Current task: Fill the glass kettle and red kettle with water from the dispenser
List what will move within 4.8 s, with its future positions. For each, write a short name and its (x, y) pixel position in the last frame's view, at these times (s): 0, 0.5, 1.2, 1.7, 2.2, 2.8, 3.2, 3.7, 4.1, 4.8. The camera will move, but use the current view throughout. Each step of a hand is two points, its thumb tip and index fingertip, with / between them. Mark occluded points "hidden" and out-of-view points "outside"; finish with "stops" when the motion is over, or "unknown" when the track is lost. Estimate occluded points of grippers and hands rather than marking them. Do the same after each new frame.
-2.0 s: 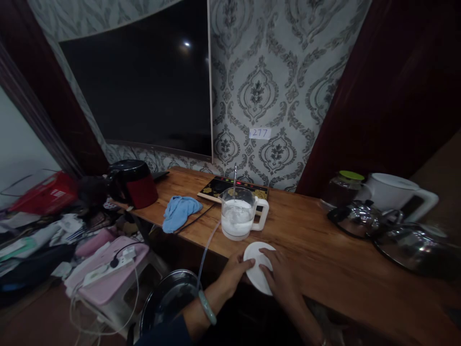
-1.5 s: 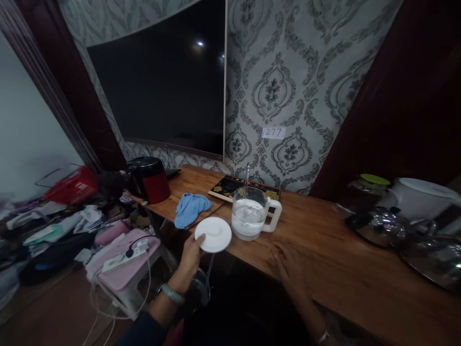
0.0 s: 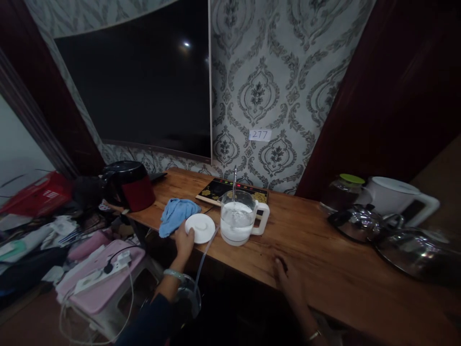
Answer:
round white kettle lid: (200, 228) (200, 230) (189, 209) stops
left hand: (191, 230)/(189, 221) (189, 228)/(190, 221) (178, 211)/(176, 205) (180, 213)/(175, 204) (209, 227)/(210, 233) (210, 226)/(207, 237) stops

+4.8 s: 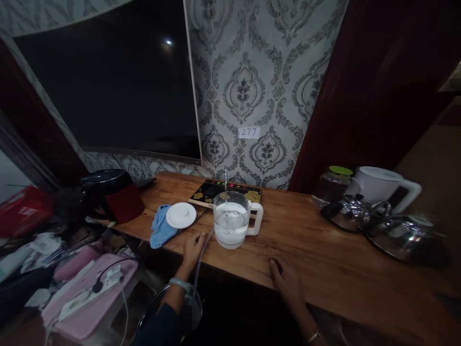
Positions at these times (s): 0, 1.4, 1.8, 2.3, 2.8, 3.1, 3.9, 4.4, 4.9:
round white kettle lid: (181, 215) (181, 215) (181, 215) (180, 219) (179, 219) (173, 231) (223, 269) (202, 271) (169, 231)
left hand: (204, 233)/(200, 246) (205, 233)/(201, 246) (203, 233)/(199, 244) (178, 228)/(171, 227) (179, 225)/(176, 226) (169, 239)/(167, 243) (208, 270)/(211, 266) (190, 270)/(198, 262) (162, 236)/(162, 235)
right hand: (272, 260)/(268, 260) (272, 261)/(268, 261) (273, 260)/(268, 260) (273, 267)/(272, 267) (272, 272)/(272, 267) (272, 265)/(271, 266) (242, 262)/(236, 253) (218, 258)/(214, 253) (256, 250)/(253, 250)

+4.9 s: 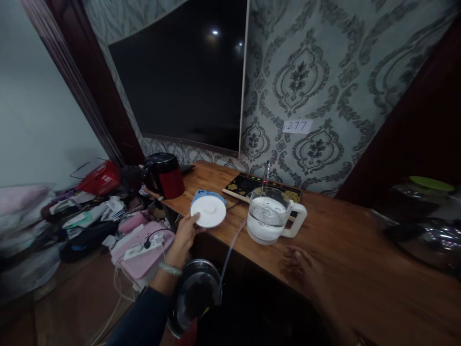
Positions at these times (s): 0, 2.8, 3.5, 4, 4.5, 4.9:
round white kettle lid: (208, 210) (209, 183) stops
light blue cloth: (204, 194) hidden (231, 226) (230, 226) (228, 224) (210, 200)
right hand: (293, 249)/(288, 249) (308, 259)/(302, 258) stops

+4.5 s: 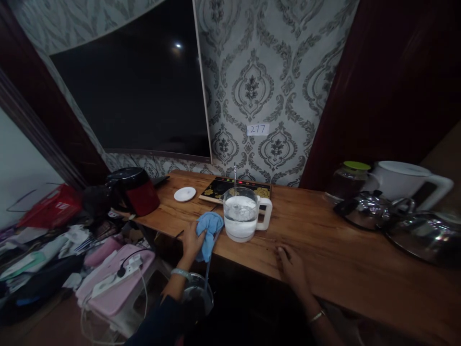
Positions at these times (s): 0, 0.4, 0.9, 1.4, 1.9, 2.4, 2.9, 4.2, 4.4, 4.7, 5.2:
light blue cloth: (209, 232) (187, 211) (180, 218) stops
left hand: (203, 230)/(201, 225) (183, 209)/(176, 202) (208, 224)/(210, 231) (211, 225)/(212, 233) (211, 226)/(211, 234) (211, 226)/(212, 234) (213, 227)/(211, 235) (225, 228)/(219, 229) (225, 227)/(219, 229) (224, 227)/(219, 228) (220, 224)/(219, 228)
right hand: (279, 248)/(274, 248) (279, 248)/(274, 248) (278, 247)/(275, 248) (278, 248)/(273, 249) (278, 249)/(273, 249) (276, 239)/(276, 233) unknown

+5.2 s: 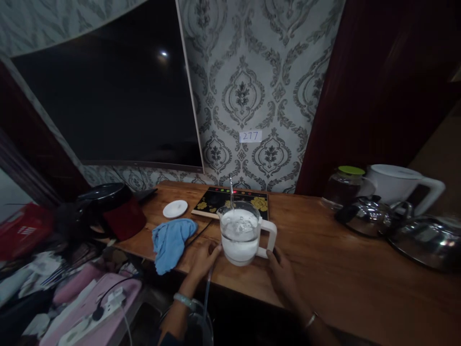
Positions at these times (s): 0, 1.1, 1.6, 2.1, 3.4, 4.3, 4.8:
glass kettle with white handle: (241, 234) (241, 234) (241, 234) (241, 234) (253, 240) (260, 241) (260, 241)
left hand: (218, 244)/(216, 247) (223, 188)/(220, 185) (224, 190)/(222, 186) unknown
right hand: (268, 250)/(266, 243) (274, 260)/(272, 251) (275, 262)/(273, 254) (274, 261)/(272, 252) (276, 239)/(276, 233) unknown

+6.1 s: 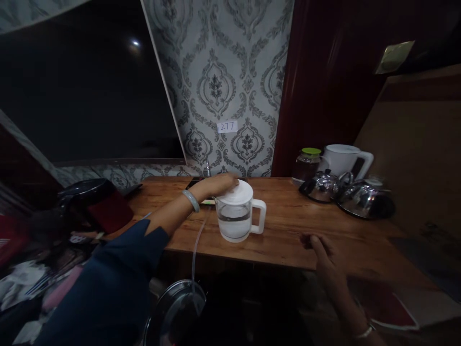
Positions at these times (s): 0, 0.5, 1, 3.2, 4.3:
round white kettle lid: (236, 191) (236, 193) (237, 194) (273, 190) (276, 167)
glass kettle with white handle: (235, 214) (235, 214) (235, 214) (269, 211) (274, 186)
left hand: (233, 189)/(232, 192) (231, 191)/(230, 194) (229, 192)/(229, 193) (264, 223)/(249, 203) (270, 197)/(258, 185)
right hand: (312, 236)/(303, 237) (305, 232)/(297, 234) (305, 233)/(296, 235) (296, 209)/(292, 207) (296, 191)/(295, 191)

